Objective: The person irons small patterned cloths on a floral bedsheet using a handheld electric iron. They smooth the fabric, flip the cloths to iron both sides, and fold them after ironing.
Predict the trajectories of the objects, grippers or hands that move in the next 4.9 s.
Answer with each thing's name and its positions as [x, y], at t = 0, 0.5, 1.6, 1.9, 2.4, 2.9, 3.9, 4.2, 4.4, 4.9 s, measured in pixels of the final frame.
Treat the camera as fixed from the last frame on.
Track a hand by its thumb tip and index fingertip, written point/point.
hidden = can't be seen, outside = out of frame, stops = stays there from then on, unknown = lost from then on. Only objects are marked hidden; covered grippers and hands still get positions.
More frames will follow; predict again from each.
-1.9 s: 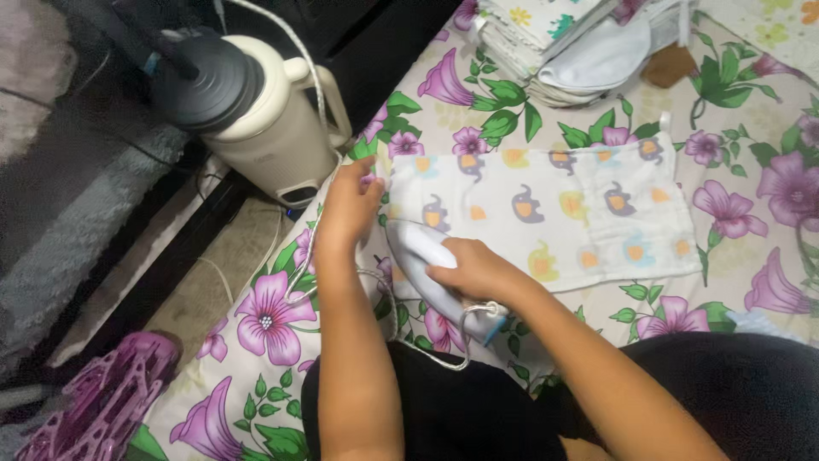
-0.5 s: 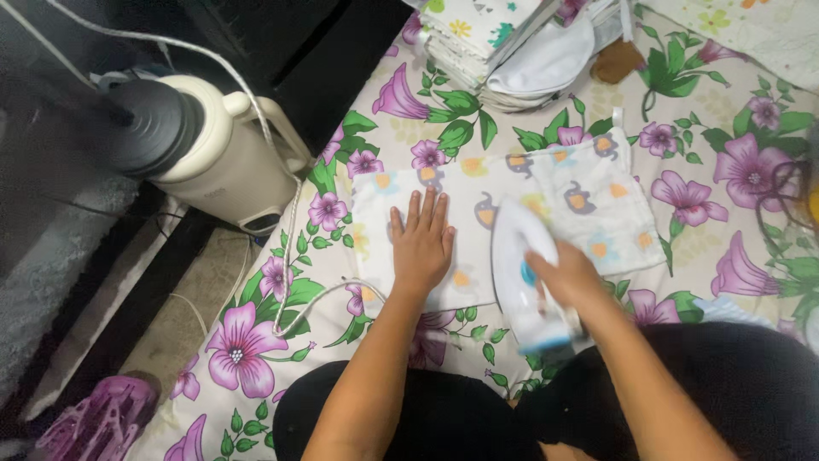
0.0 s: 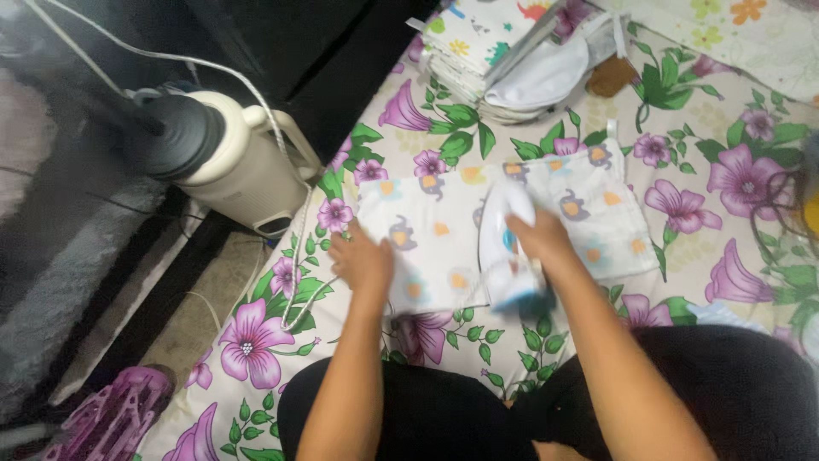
white and blue corded electric iron: [512, 246] [505, 298] [517, 273] [502, 225] [510, 258] [524, 273] [499, 200] [505, 291] [494, 263] [518, 299]
white elephant-print cloth: [502, 230] [497, 233] [477, 234] stops
left hand: [388, 239]/[352, 218] [374, 256]/[372, 232] [441, 228]/[416, 193] [446, 290]/[425, 296] [361, 269]/[350, 259] [384, 267]/[380, 255] [434, 255]/[444, 239] [430, 269]/[433, 244] [425, 263]/[435, 246] [438, 279]/[434, 247]
right hand: [506, 216]/[509, 213] [500, 273]/[507, 288] [515, 254]/[522, 262] [497, 198]/[503, 212] [506, 234]/[514, 242] [521, 252]/[527, 258] [498, 173]/[499, 178] [499, 271]/[503, 273] [489, 242]/[492, 243] [516, 280]/[517, 284]

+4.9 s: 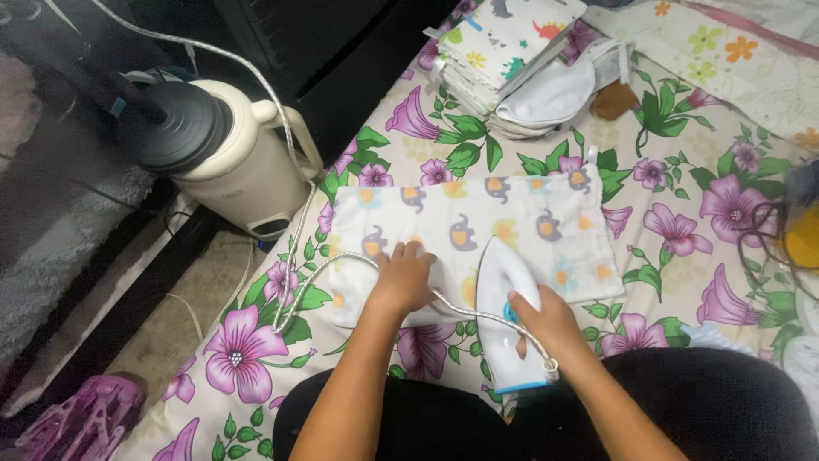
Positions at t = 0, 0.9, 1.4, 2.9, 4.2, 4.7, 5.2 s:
white and blue corded electric iron: [513, 314] [526, 241] [527, 252] [505, 254] [552, 269] [548, 255] [538, 254]
left hand: [433, 291]/[430, 259] [430, 275]/[429, 262] [435, 278]/[433, 264] [435, 279]/[434, 258] [424, 269]/[438, 268] stops
right hand: [512, 295]/[513, 299] [531, 210]/[530, 224] [530, 221]/[529, 229] [501, 225]/[505, 238] [557, 246]/[558, 255] [550, 228]/[551, 236] [540, 232]/[541, 241]

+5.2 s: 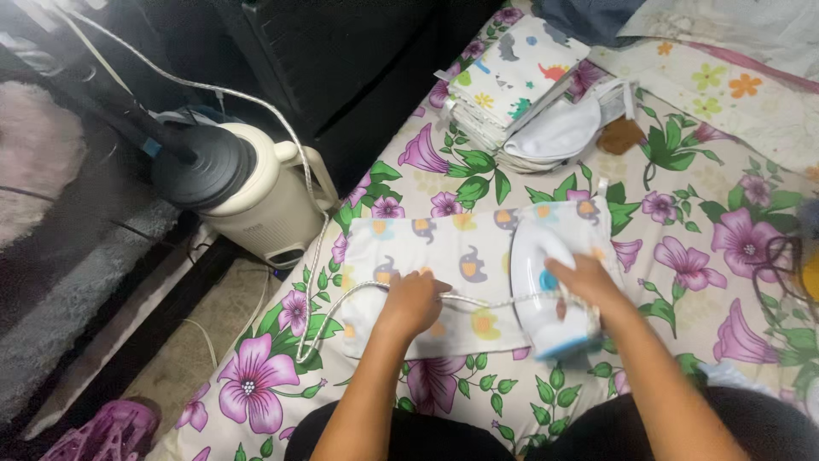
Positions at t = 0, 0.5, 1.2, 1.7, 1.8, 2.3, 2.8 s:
white and blue corded electric iron: [548, 286] [539, 284] [523, 340] [493, 315] [507, 338] [545, 327] [557, 313]
left hand: [433, 295]/[447, 291] [433, 299]/[446, 291] [431, 306]/[429, 305] [435, 305]/[433, 299] [431, 305]/[435, 302] [447, 291]/[447, 284] [452, 289]/[442, 288]
right hand: [550, 264]/[550, 273] [539, 255]/[541, 266] [515, 321]/[517, 325] [491, 287]/[492, 292] [510, 310]/[509, 326] [563, 295]/[559, 304] [596, 279]/[582, 289]

